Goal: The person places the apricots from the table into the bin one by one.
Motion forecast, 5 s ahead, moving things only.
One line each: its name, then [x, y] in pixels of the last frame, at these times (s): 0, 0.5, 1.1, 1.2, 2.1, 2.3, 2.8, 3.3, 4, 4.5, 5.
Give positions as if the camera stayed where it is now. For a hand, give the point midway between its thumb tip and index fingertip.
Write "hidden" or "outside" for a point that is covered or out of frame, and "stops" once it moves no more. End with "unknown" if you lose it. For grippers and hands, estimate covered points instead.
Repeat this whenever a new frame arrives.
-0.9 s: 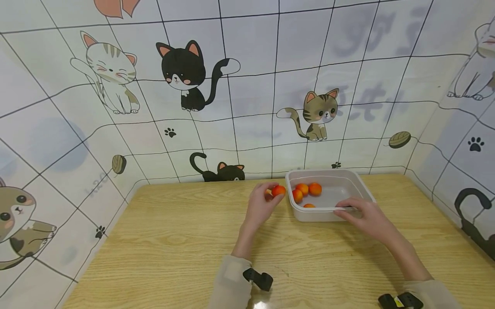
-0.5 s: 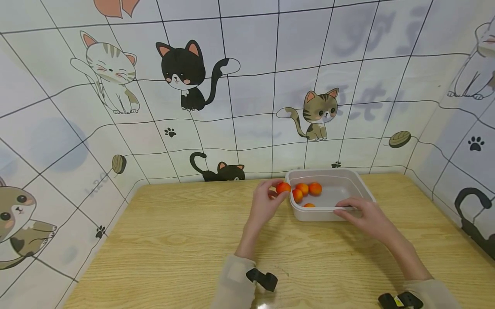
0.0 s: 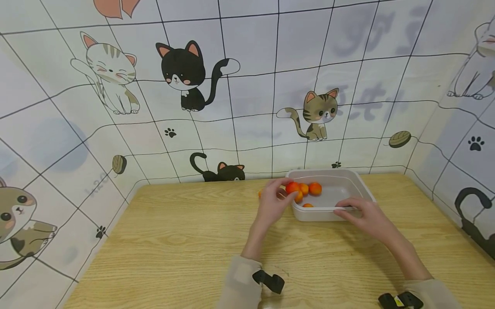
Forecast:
orange-red apricot: [292, 188] [303, 191] [312, 207] stops
left hand: [299, 188] [311, 191] [310, 192] [309, 192] [296, 186] [292, 186] [282, 186] [273, 189] [270, 193] stops

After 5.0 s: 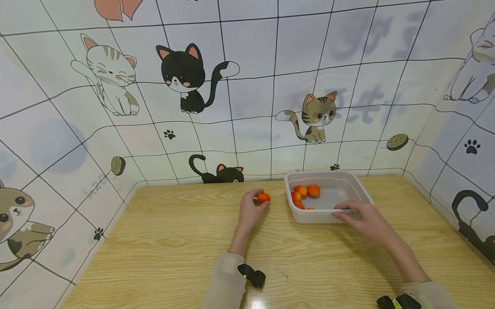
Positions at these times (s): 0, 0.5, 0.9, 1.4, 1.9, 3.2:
orange-red apricot: [264, 198] [266, 195] [271, 191] [278, 189] [290, 188] hidden
left hand: [270, 197] [273, 194] [278, 190] [285, 188] [298, 187] [312, 198]

